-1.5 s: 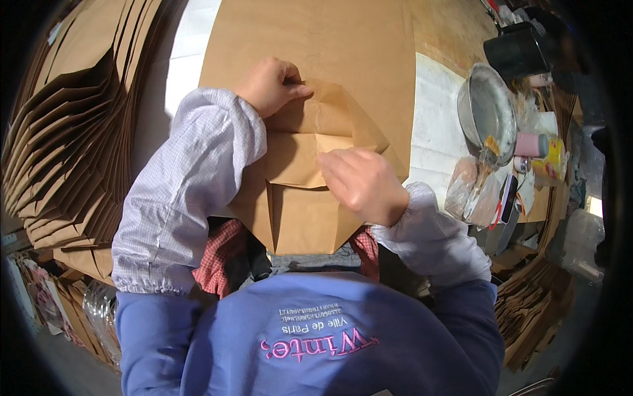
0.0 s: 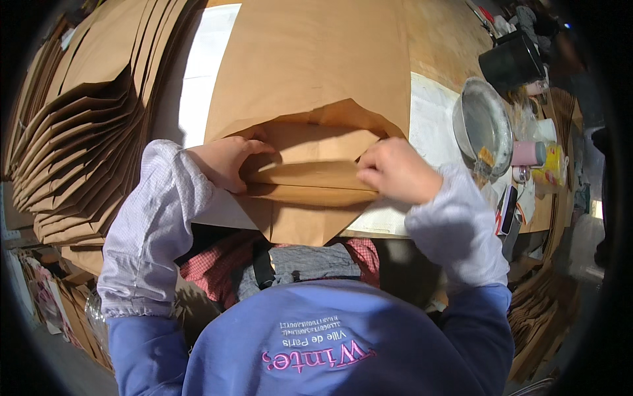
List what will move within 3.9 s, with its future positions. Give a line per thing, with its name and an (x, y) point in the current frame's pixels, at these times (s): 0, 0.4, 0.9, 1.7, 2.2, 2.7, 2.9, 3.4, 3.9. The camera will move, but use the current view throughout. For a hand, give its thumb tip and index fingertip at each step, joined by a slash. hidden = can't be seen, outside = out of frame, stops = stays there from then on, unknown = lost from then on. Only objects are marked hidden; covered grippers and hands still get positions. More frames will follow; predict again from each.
brown paper bag: (312, 89) (321, 79) (330, 74) (332, 74) (306, 82) (304, 85) (304, 81) (303, 90) (304, 84)
glue brush with wrapped handle: (481, 176) (481, 176) (502, 157) (507, 146) (301, 136) (380, 170) (422, 170) (331, 152) (349, 157)
left hand: (252, 177)/(268, 154) (267, 163)/(258, 150) (257, 193)/(257, 146) (272, 202)/(271, 105) (276, 201)/(272, 109) (273, 194)/(272, 120) (264, 194)/(259, 151) (258, 194)/(247, 168) (261, 151)/(256, 151)
right hand: (364, 177)/(368, 177) (413, 176)/(412, 159) (500, 156)/(503, 155) (522, 147)/(515, 143) (285, 133)/(285, 138) (375, 164)/(375, 170) (407, 165)/(404, 163) (330, 161)/(323, 145) (349, 153)/(347, 156)

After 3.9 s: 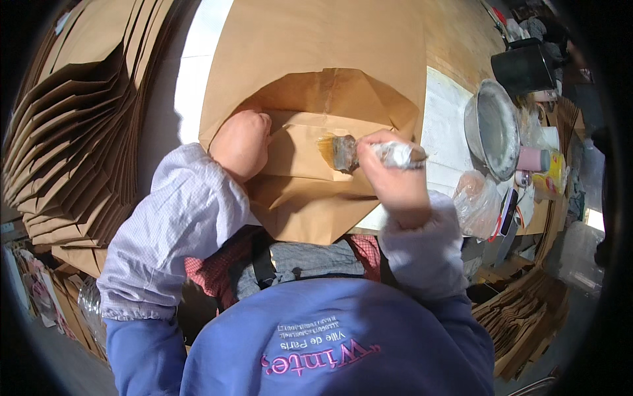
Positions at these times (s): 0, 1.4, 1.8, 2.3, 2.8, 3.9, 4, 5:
brown paper bag: (316, 69) (320, 68) (325, 73) (320, 66) (318, 67) (317, 74) (318, 73) (320, 53)
glue brush with wrapped handle: (368, 153) (403, 99) (367, 101) (350, 102) (363, 224) (361, 238) (352, 245) (299, 82)
left hand: (265, 139)/(259, 139) (272, 124)/(269, 124) (243, 117)/(235, 93) (273, 173)/(271, 127) (275, 151)/(275, 107) (270, 129)/(276, 111) (270, 129)/(276, 112) (269, 141)/(259, 123)
right hand: (366, 149)/(363, 152) (430, 109)/(411, 93) (396, 106)/(371, 93) (379, 109)/(353, 100) (366, 236)/(361, 221) (348, 255)/(345, 242) (346, 251)/(344, 240) (291, 80)/(295, 83)

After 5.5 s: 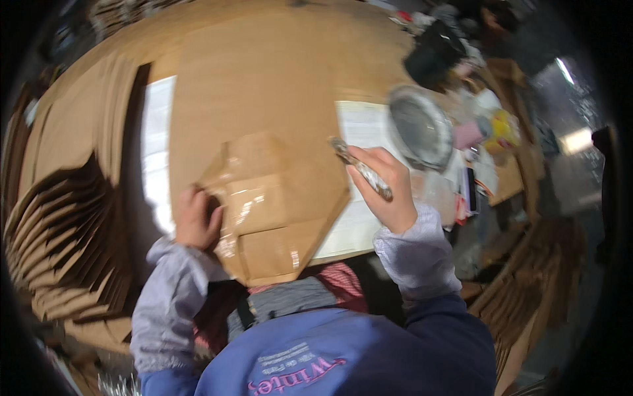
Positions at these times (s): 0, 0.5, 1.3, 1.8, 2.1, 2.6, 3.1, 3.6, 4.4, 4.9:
brown paper bag: (255, 119) (252, 121) (252, 138) (251, 142) (252, 143) (250, 142) (251, 146) (249, 143) (246, 130) (253, 126)
glue brush with wrapped handle: (358, 166) (420, 172) stops
left hand: (219, 209)/(210, 198) (205, 184)/(198, 166) (199, 198)/(202, 189) (206, 241)/(219, 214) (201, 237)/(217, 217) (206, 244)/(213, 230) (215, 268)/(225, 246) (220, 215)/(212, 218) (254, 237)/(235, 191) (239, 236)/(217, 190)
right hand: (357, 169)/(356, 153) (327, 183)/(327, 172) (307, 180)/(306, 174) (321, 219)/(294, 202) (340, 213)/(340, 205) (326, 218)/(326, 233) (312, 251)/(306, 237) (291, 202)/(301, 204) (259, 239)/(254, 197) (263, 236)/(272, 191)

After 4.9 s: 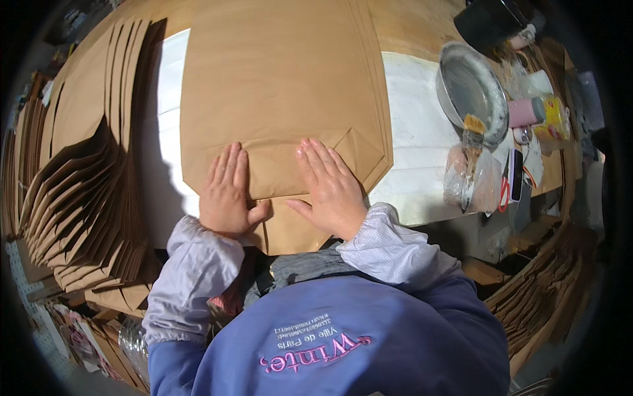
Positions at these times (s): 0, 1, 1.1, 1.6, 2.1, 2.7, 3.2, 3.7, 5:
brown paper bag: (282, 74) (54, 121) (71, 110) (80, 94) stops
brown paper bag: (292, 228) (292, 228) (292, 228) (278, 76) (283, 95) (282, 95) (286, 98) (287, 101) (274, 103)
left hand: (263, 197)/(239, 147) (47, 190)/(51, 166) (49, 195)/(54, 175) (220, 161)/(216, 158) (220, 173)/(218, 170) (267, 214)/(224, 164) (264, 156)/(243, 135) (230, 167)/(244, 153) (277, 143)/(269, 135)
right hand: (290, 199)/(302, 149) (301, 213)/(296, 204) (299, 215)/(293, 206) (356, 154)/(363, 134) (368, 147)/(365, 144) (318, 212)/(325, 153) (341, 155)/(340, 133) (251, 175)/(258, 170) (322, 168)/(315, 159)

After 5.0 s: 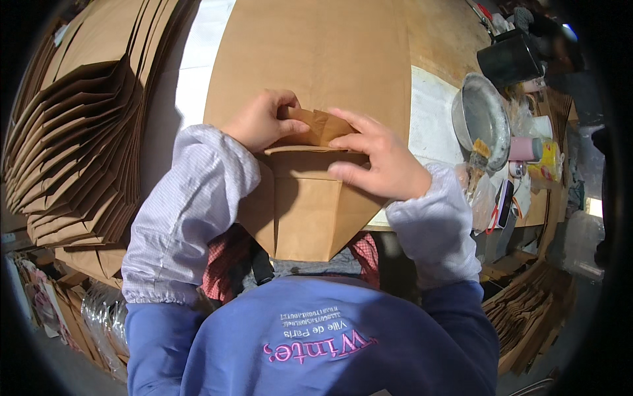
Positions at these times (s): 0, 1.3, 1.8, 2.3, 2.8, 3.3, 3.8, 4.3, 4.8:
brown paper bag: (312, 84) (313, 78) (318, 71) (326, 68) (321, 65) (333, 64) (316, 75) (310, 79) (312, 78)
glue brush with wrapped handle: (476, 167) (476, 167) (476, 167) (500, 184) (506, 146) (511, 146) (320, 152) (390, 149) (351, 171)
left hand: (301, 125)/(293, 115) (247, 175)/(264, 148) (262, 154)/(259, 142) (256, 198)/(252, 141) (251, 197)/(248, 149) (257, 205)/(253, 115) (276, 211)/(266, 112) (272, 201)/(271, 127) (258, 195)/(240, 176)
right hand: (347, 157)/(341, 147) (375, 178)/(366, 163) (351, 158)/(357, 150) (493, 186)/(499, 180) (506, 139)/(504, 137) (522, 147)/(520, 146) (306, 144)/(308, 148) (384, 149)/(385, 152) (355, 189)/(346, 168)

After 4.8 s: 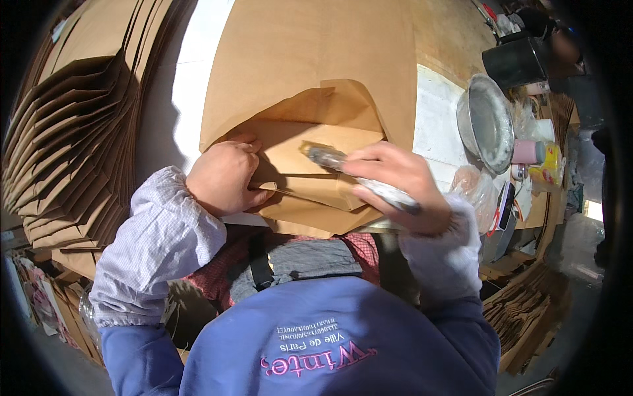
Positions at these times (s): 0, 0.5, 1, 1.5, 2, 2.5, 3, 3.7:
glue brush with wrapped handle: (356, 173) (406, 146) (301, 161) (401, 162) (352, 100) (334, 120) (347, 124) (345, 250)
left hand: (258, 196)/(240, 175) (262, 164)/(252, 158) (267, 138)/(254, 131) (272, 137)/(270, 138) (244, 136)/(243, 102) (272, 173)/(266, 126) (282, 176)/(274, 114) (276, 155)/(274, 109)
right hand: (361, 192)/(352, 171) (402, 134)/(401, 130) (287, 164)/(295, 159) (420, 152)/(408, 143) (388, 114)/(361, 101) (359, 108)/(336, 104) (367, 123)/(350, 117) (344, 259)/(336, 247)

